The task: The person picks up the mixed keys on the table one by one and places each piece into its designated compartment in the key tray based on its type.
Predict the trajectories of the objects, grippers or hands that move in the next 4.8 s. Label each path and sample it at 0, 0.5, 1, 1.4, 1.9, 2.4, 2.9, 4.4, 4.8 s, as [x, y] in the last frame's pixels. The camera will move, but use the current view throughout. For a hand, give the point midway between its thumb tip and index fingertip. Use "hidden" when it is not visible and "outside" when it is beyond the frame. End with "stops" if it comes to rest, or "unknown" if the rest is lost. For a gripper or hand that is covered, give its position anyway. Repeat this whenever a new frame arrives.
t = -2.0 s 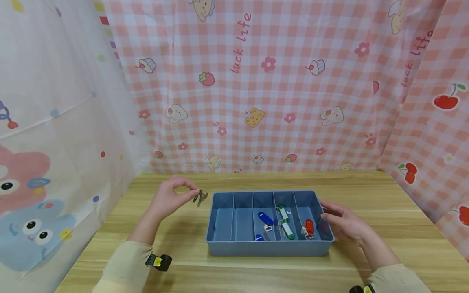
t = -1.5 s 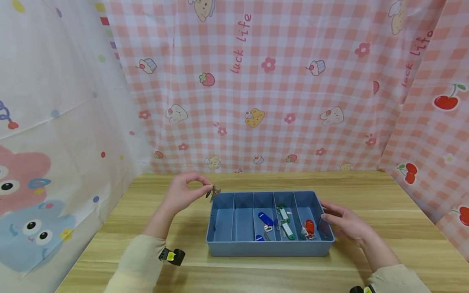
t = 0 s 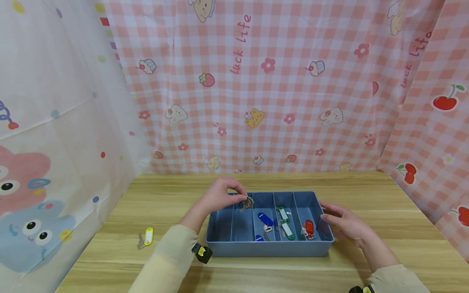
key with black tag: [247, 203] [245, 203] [244, 219] stops
left hand: [245, 195] [243, 196] [243, 192] [239, 192] [231, 195] [217, 200] [196, 203] [149, 219] [150, 228]

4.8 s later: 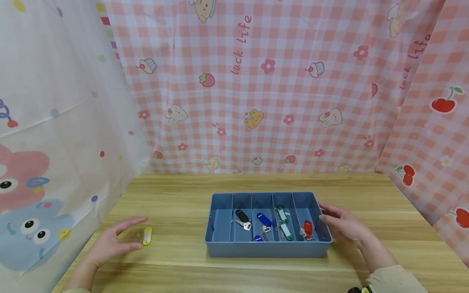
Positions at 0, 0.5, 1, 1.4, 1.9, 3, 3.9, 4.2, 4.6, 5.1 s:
key with yellow tag: [146, 237] [146, 237] [146, 237] [146, 237] [147, 237] [153, 235] [166, 229] [172, 228] [179, 221] [187, 212]
left hand: [149, 227] [151, 234] [150, 237] [148, 239] [148, 240] [151, 235] [165, 222] [172, 217] [177, 210] [187, 201]

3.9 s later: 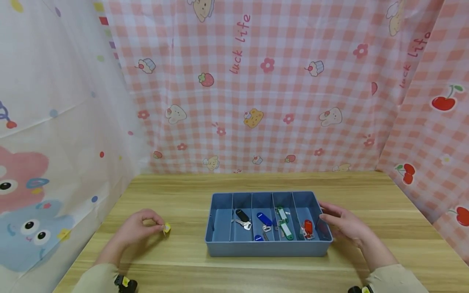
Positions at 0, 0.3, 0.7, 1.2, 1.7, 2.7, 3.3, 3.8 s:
key with yellow tag: [166, 230] [173, 228] [179, 221] [187, 212] [200, 204] [221, 212] [222, 215] [225, 223]
left hand: [165, 222] [172, 217] [177, 210] [186, 201] [200, 193] [222, 201] stops

